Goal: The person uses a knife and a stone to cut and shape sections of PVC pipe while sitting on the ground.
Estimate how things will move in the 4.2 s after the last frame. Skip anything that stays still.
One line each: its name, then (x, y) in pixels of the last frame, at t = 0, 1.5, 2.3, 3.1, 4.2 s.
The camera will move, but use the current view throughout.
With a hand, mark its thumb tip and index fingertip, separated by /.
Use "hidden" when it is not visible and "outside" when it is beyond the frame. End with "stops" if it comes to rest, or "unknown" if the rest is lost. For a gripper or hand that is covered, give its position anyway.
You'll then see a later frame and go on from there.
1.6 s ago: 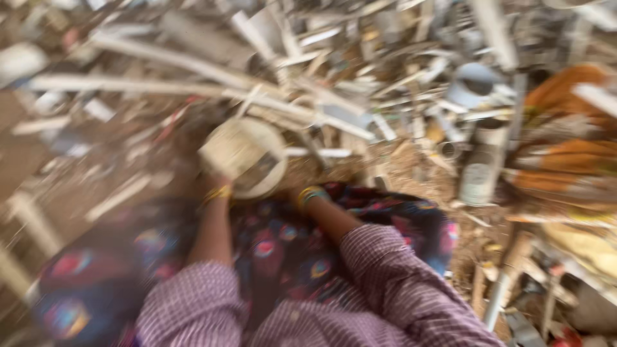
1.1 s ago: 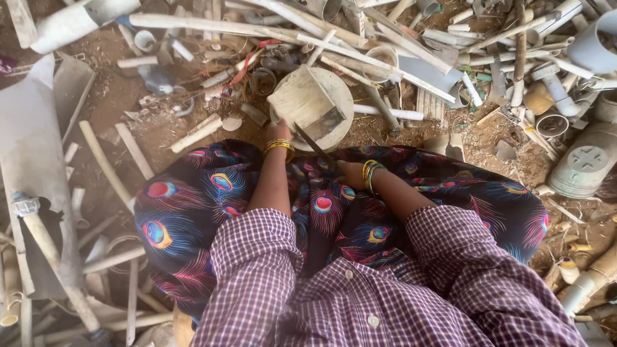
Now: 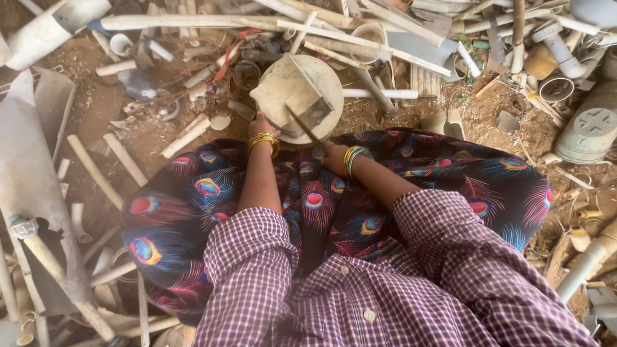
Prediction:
knife with green and blue handle: (308, 132) hidden (306, 118) (338, 111) (329, 120)
left hand: (259, 109)/(269, 117) (280, 113)/(273, 116) (289, 112)/(278, 113) (278, 109)/(269, 114) (275, 113)/(269, 115)
right hand: (322, 162)/(324, 144) (334, 130)/(333, 112) (331, 146)/(331, 132) (367, 151)/(359, 129) (359, 137)/(349, 123)

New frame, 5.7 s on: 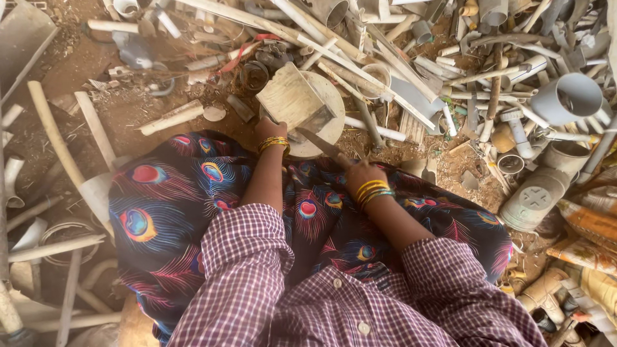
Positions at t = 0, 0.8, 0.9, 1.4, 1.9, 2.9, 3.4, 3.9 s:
knife with green and blue handle: (327, 148) (337, 135) (328, 142) (324, 150) (318, 155) (335, 151) (321, 160) (338, 145)
right hand: (352, 173)/(341, 154) (348, 173)/(341, 154) (344, 174)/(341, 153) (343, 179)/(339, 156) (344, 182)/(333, 160) (346, 180)/(338, 157) (344, 186)/(335, 162) (350, 182)/(345, 172)

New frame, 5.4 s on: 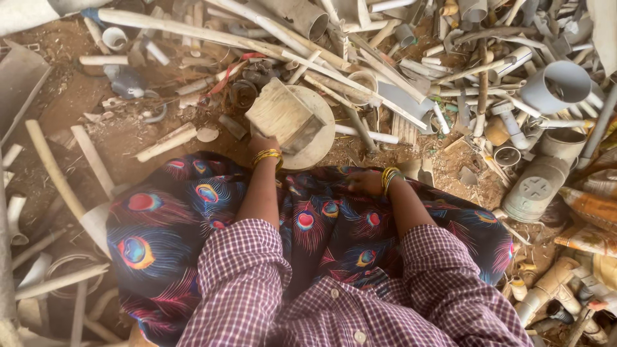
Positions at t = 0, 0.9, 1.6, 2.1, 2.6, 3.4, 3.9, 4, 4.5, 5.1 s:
curved grey and cream PVC pipe fragment: (282, 115) (283, 114) (279, 116) (282, 117) (266, 67) (296, 108) (301, 143) (303, 163) (310, 186) (318, 180)
knife with green and blue handle: hidden hidden (353, 157) (356, 140) (361, 104) (359, 108) (337, 144) (327, 141) (329, 130) (352, 113)
left hand: (271, 137)/(262, 137) (273, 135)/(265, 138) (272, 137)/(265, 139) (272, 130)/(261, 137) (251, 102)/(242, 97) (275, 117)/(272, 94) (260, 103)/(282, 115) (292, 109)/(289, 112) (303, 169)/(290, 163) (305, 187)/(294, 172)
right hand: (353, 182)/(351, 176) (347, 177)/(343, 173) (353, 177)/(347, 162) (360, 157)/(364, 149) (364, 137)/(373, 123) (358, 140)/(366, 129) (337, 158)/(341, 148) (330, 161)/(334, 147) (330, 154)/(337, 145) (346, 138)/(351, 131)

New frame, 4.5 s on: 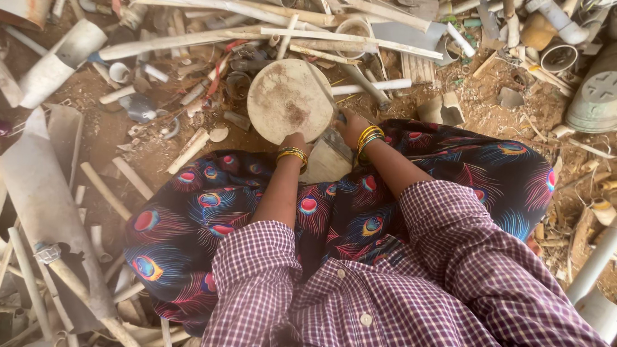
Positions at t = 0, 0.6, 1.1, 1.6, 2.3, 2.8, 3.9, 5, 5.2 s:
curved grey and cream PVC pipe fragment: (325, 161) (338, 152) (345, 150) (236, 67) (242, 85) (283, 100) (273, 109) (278, 101) (276, 100)
knife with green and blue handle: (329, 99) (344, 75) (344, 59) (314, 136) (341, 109) (354, 71) (315, 132) (290, 99) (309, 124)
left hand: (315, 146)/(302, 144) (327, 162)/(314, 149) (335, 143)/(334, 144) (222, 86)/(217, 94) (235, 104)/(228, 111) (263, 110)/(259, 117) (261, 123)/(260, 114) (265, 127)/(267, 114) (268, 123)/(267, 111)
right hand: (336, 124)/(342, 112) (342, 104)/(349, 94) (344, 96)/(354, 78) (319, 150)/(314, 129) (333, 141)/(329, 130) (336, 112)/(339, 104) (319, 136)/(320, 131) (317, 133)/(321, 132) (316, 137)/(319, 137)

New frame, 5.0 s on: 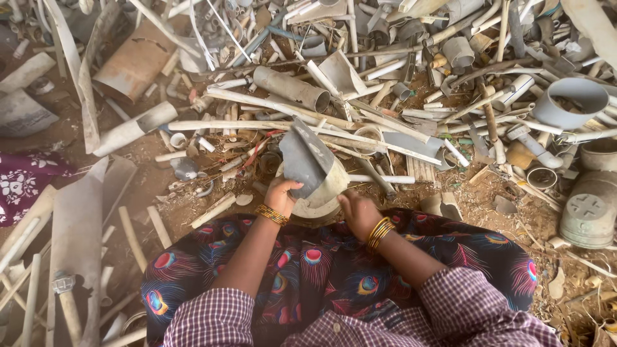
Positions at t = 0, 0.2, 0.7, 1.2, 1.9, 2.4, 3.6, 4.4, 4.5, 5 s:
curved grey and cream PVC pipe fragment: (311, 164) (310, 163) (297, 155) (289, 151) (273, 146) (272, 147) (270, 139) (265, 145) (264, 144) (256, 153)
knife with green and blue handle: (321, 164) (333, 186) (345, 174) (327, 187) (317, 189) (326, 185) (327, 189) (343, 180) (343, 181) (325, 192)
left hand: (297, 184)/(300, 174) (300, 181)/(300, 172) (287, 172)/(289, 160) (282, 165)/(289, 157) (271, 163)/(275, 153) (272, 165)/(277, 157) (257, 161)/(261, 145) (236, 157)/(244, 146) (238, 157)/(245, 146) (243, 153)/(244, 148)
right hand: (340, 192)/(343, 193) (339, 197)/(340, 198) (348, 182)/(340, 197) (340, 194)/(323, 206) (323, 205)/(317, 213) (333, 192)/(324, 202) (338, 219)/(342, 203) (374, 208)/(363, 187) (371, 207)/(361, 186) (342, 226)/(336, 204)

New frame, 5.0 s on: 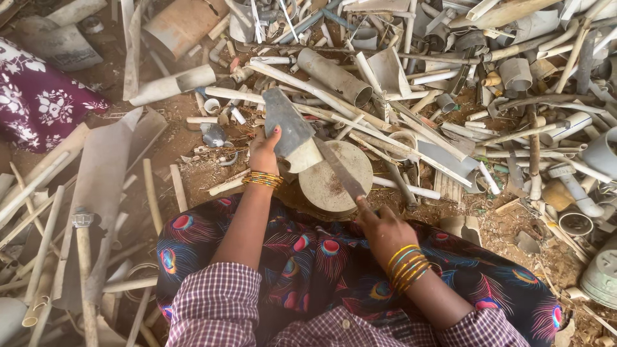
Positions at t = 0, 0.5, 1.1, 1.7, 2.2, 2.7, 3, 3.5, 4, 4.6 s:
curved grey and cream PVC pipe fragment: (289, 130) (275, 129) (266, 129) (275, 123) (292, 116) (290, 115) (292, 114) (329, 142) (317, 193) hidden
knife with green and blue handle: (351, 185) (339, 193) (323, 197) (336, 185) (378, 168) (338, 195) (388, 192) (383, 177) (393, 178) (399, 174)
left hand: (276, 127)/(278, 122) (270, 130)/(271, 130) (258, 128)/(258, 124) (260, 127)/(259, 117) (262, 128)/(268, 111) (263, 128)/(267, 112) (267, 130)/(271, 114) (305, 146)/(308, 126) (313, 168)/(311, 174) (144, 173)/(157, 158)
right hand: (361, 223)/(359, 200) (349, 229)/(347, 210) (339, 235)/(336, 210) (351, 221)/(344, 199) (383, 205)/(393, 180) (364, 221)/(358, 201) (389, 200)/(383, 187) (378, 192)/(375, 186) (384, 186)/(384, 188) (388, 183)/(390, 188)

